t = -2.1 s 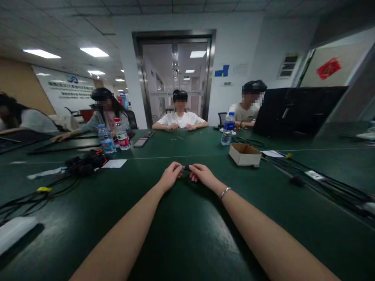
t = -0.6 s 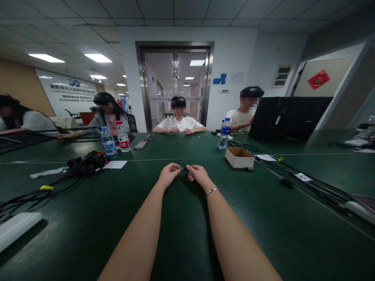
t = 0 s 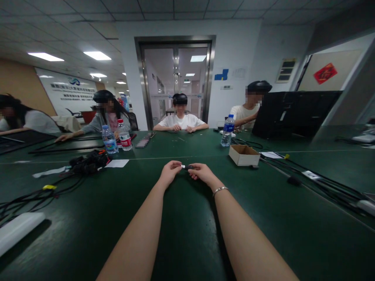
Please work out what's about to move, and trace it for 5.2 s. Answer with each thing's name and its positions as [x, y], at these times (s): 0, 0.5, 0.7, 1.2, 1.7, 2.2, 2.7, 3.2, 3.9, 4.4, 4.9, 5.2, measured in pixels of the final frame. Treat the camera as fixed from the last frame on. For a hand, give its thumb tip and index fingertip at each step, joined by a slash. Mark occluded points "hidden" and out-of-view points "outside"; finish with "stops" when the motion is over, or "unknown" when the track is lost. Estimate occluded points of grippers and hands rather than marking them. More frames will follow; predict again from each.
left hand: [182, 168]/[181, 165] [183, 165]/[182, 166] [184, 167]/[183, 167] [183, 169]/[183, 165] [183, 165]/[182, 165] [183, 163]/[182, 173] [183, 167]/[183, 166] [181, 162]/[181, 173] [183, 167]/[182, 166] [182, 165]/[182, 166] [177, 159]/[181, 159] [147, 169]/[147, 175]
right hand: [187, 172]/[187, 167] [189, 171]/[187, 165] [188, 172]/[187, 166] [188, 172]/[187, 165] [189, 172]/[187, 165] [189, 173]/[187, 165] [189, 172]/[188, 165] [188, 173]/[186, 166] [188, 172]/[188, 165] [188, 172]/[187, 166] [176, 171]/[182, 166] [174, 202]/[173, 176]

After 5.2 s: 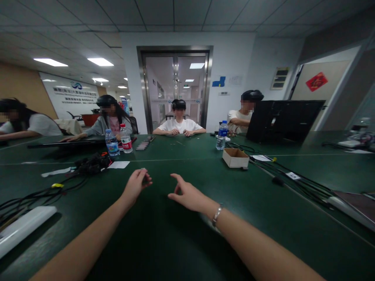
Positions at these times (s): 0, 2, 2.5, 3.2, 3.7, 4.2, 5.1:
small black USB adapter: [245, 169] [238, 175] [225, 178] [185, 183] [187, 177] [188, 180] [186, 172]
small silver-tipped USB plug: hidden hidden hidden [173, 175] [181, 181] [180, 178] [179, 173]
right hand: [170, 198]/[170, 176] [235, 175]/[239, 177] [223, 179]/[226, 180] [184, 186]/[185, 182] [190, 167]/[187, 170] [185, 170]/[185, 175] [188, 172]/[186, 169]

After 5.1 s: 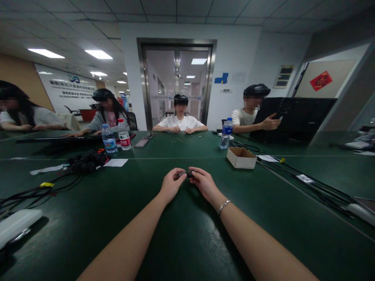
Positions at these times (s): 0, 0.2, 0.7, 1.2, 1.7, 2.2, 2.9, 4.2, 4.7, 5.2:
left hand: [186, 176]/[185, 173] [185, 177]/[185, 174] [186, 178]/[185, 175] [184, 176]/[182, 173] [183, 175]/[181, 171] [182, 175]/[179, 165] [182, 175]/[181, 168] [184, 175]/[182, 172] [184, 177]/[183, 175] [183, 173]/[183, 179]

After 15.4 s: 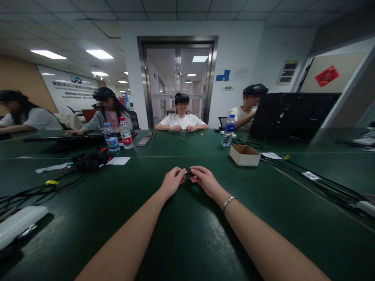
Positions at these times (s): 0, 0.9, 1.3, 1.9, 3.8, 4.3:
small black USB adapter: [189, 172] [190, 172] [191, 173] [191, 174] [326, 198] [333, 198]
right hand: [191, 170]/[191, 168] [190, 169]/[191, 169] [191, 166]/[191, 173] [188, 179]/[188, 171] [320, 199]/[327, 206] [333, 194]/[334, 203]

